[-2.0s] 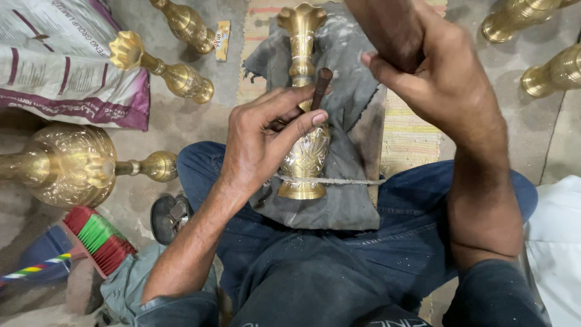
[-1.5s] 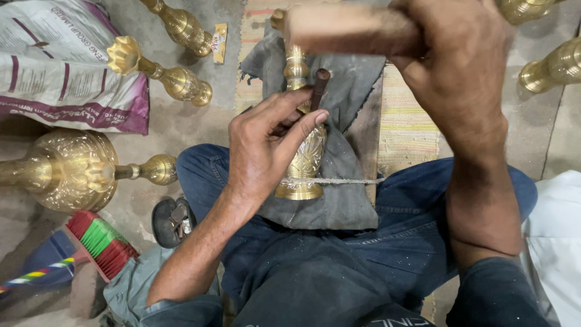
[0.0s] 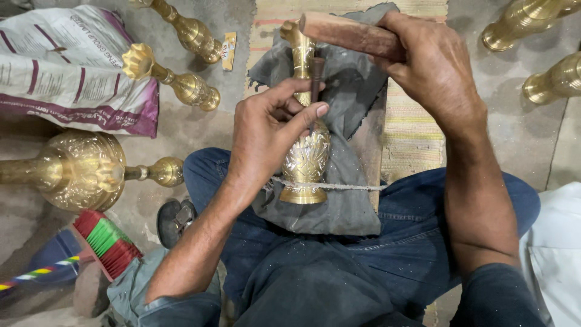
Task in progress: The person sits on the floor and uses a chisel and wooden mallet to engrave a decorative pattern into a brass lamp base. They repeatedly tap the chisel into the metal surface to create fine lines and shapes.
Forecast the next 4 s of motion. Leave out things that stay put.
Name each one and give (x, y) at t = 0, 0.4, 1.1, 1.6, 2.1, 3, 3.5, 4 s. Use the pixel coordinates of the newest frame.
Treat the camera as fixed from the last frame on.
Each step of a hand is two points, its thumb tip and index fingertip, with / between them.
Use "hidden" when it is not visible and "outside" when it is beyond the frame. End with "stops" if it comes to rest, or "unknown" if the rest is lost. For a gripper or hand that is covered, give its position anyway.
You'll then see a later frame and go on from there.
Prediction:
wooden block mallet: (359, 37) (413, 33) (391, 36) (349, 48) (353, 41) (384, 31) (382, 35) (397, 36)
right hand: (379, 57)/(386, 37) (383, 35)/(397, 35) (360, 62)/(373, 62) (369, 67)/(383, 49) (379, 59)/(392, 41) (365, 59)/(385, 46) (368, 69)/(383, 65) (375, 60)/(392, 70)

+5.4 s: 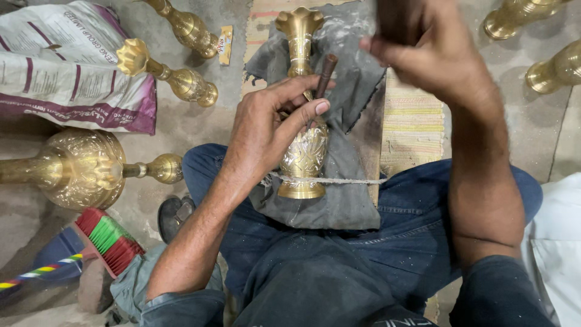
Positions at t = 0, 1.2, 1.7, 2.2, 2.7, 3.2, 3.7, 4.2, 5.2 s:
small dark metal chisel: (321, 87) (310, 81) (314, 80) (315, 81) (314, 80) (318, 80) stops
wooden block mallet: (399, 20) (356, 22) (404, 27) (384, 24) (350, 35) (360, 23) (398, 31) (349, 36) (388, 26)
left hand: (325, 106)/(327, 81) (316, 99)/(317, 76) (319, 94)/(320, 75) (320, 94)/(322, 75) (321, 95)/(323, 73) (324, 97)/(319, 75) (323, 93)/(316, 75) (325, 94)/(321, 76) (327, 96)/(324, 75)
right hand: (364, 49)/(393, 59) (370, 44)/(381, 26) (374, 20)/(387, 15) (368, 59)/(376, 50) (367, 57)/(377, 31) (365, 52)/(378, 23) (373, 41)/(387, 48) (373, 64)/(381, 44) (370, 57)/(385, 60)

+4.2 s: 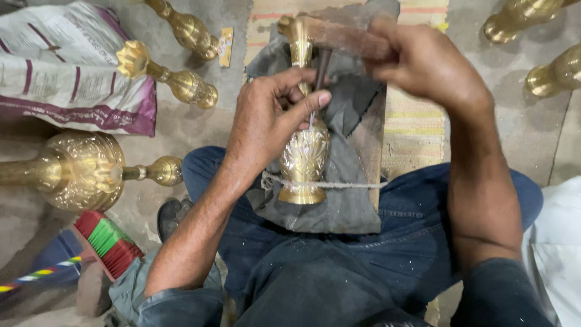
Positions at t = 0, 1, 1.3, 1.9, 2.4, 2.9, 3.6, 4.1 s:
small dark metal chisel: (319, 84) (321, 84) (248, 80) (270, 126) (260, 129) (272, 136) (317, 132) (299, 122)
wooden block mallet: (350, 39) (388, 29) (320, 61) (313, 94) (321, 91) (316, 93) (381, 118) (378, 106)
engraved brass vase-shaped lamp base: (302, 124) (302, 124) (302, 124) (311, 119) (311, 118) stops
left hand: (326, 97)/(322, 79) (328, 99)/(325, 78) (261, 94)/(265, 82) (278, 131)/(281, 128) (271, 136)/(276, 131) (280, 140)/(280, 135) (321, 149)/(313, 119) (309, 138)/(302, 113)
right hand: (374, 66)/(382, 47) (371, 60)/(386, 63) (318, 111)/(334, 69) (319, 143)/(338, 78) (330, 144)/(336, 76) (330, 148)/(326, 85) (388, 144)/(396, 116) (397, 127)/(401, 100)

